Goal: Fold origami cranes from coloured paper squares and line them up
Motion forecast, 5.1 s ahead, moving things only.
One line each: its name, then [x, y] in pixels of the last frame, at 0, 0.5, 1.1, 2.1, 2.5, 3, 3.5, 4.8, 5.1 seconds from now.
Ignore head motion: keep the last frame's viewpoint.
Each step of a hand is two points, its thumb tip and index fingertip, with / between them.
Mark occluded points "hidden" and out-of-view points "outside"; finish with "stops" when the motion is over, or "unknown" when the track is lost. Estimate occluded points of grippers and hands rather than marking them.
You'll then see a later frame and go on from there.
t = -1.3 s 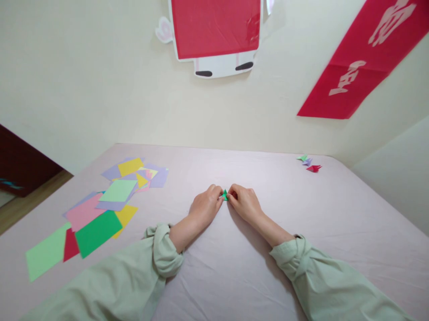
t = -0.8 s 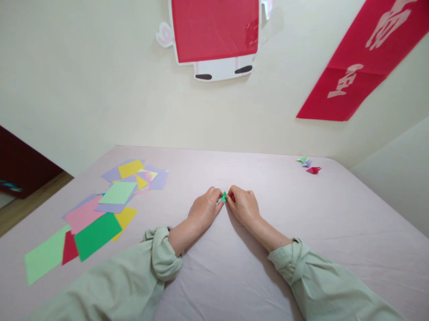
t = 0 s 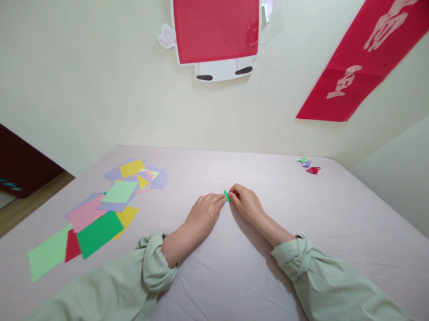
left hand: [220, 208]/[228, 201] [222, 215]/[227, 201] [223, 218]/[224, 202] [224, 211]/[227, 198] [219, 213]/[222, 201] [222, 199]/[223, 195] [223, 202]/[225, 201] [227, 202]/[227, 200] [228, 199]/[225, 196]
right hand: [232, 194]/[230, 196] [232, 210]/[227, 202] [229, 213]/[224, 198] [233, 215]/[227, 201] [233, 212]/[229, 205] [235, 201]/[229, 200] [235, 202]/[231, 202] [234, 201]/[232, 199] [234, 199]/[235, 194]

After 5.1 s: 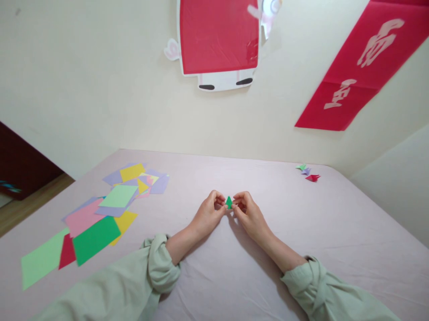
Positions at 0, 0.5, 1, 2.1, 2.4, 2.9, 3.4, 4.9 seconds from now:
green origami crane: [229, 202] [229, 204] [228, 207] [226, 208] [227, 212] [229, 210] stops
left hand: [227, 206]/[224, 202] [227, 207]/[229, 206] [229, 209]/[232, 211] [227, 201]/[223, 204] [229, 204]/[226, 207] [228, 207]/[228, 207] [228, 210]/[229, 206] [229, 208]/[226, 209]
right hand: [233, 206]/[235, 201] [233, 209]/[232, 209] [232, 208]/[229, 206] [233, 212]/[229, 209] [232, 211]/[229, 210] [232, 208]/[231, 207] [234, 205]/[234, 208] [231, 206]/[234, 206]

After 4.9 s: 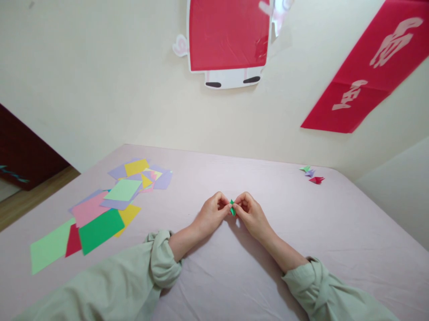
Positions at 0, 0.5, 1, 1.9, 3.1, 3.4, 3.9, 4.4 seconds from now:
right hand: [233, 204]/[237, 205] [232, 204]/[235, 208] [234, 202]/[236, 209] [236, 205]/[228, 200] [233, 204]/[234, 203] [234, 204]/[234, 205] stops

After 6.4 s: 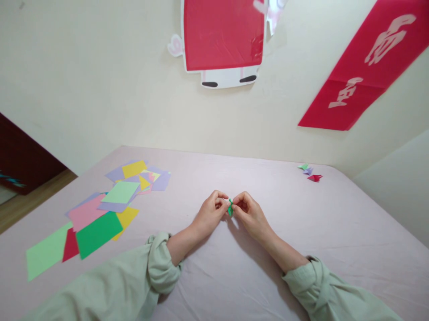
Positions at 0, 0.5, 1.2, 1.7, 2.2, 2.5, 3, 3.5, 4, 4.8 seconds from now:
left hand: [231, 203]/[229, 202] [230, 202]/[228, 205] [231, 203]/[227, 205] [228, 205]/[230, 195] [232, 206]/[230, 203] [230, 199]/[223, 196] [232, 207]/[228, 202] [225, 206]/[230, 206] [227, 210]/[230, 210] [229, 211]/[231, 211]

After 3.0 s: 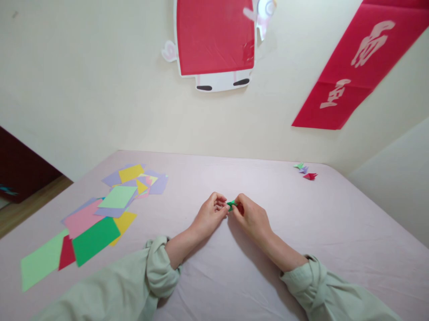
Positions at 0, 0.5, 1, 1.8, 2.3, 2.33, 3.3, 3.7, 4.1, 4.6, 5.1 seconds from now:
green origami crane: [231, 205] [228, 213] [228, 213] [228, 216] stops
left hand: [229, 208]/[226, 203] [223, 207]/[228, 207] [225, 211]/[227, 211] [226, 212]/[229, 212] [229, 213]/[228, 214] [230, 213]/[228, 214] [226, 210]/[227, 214] stops

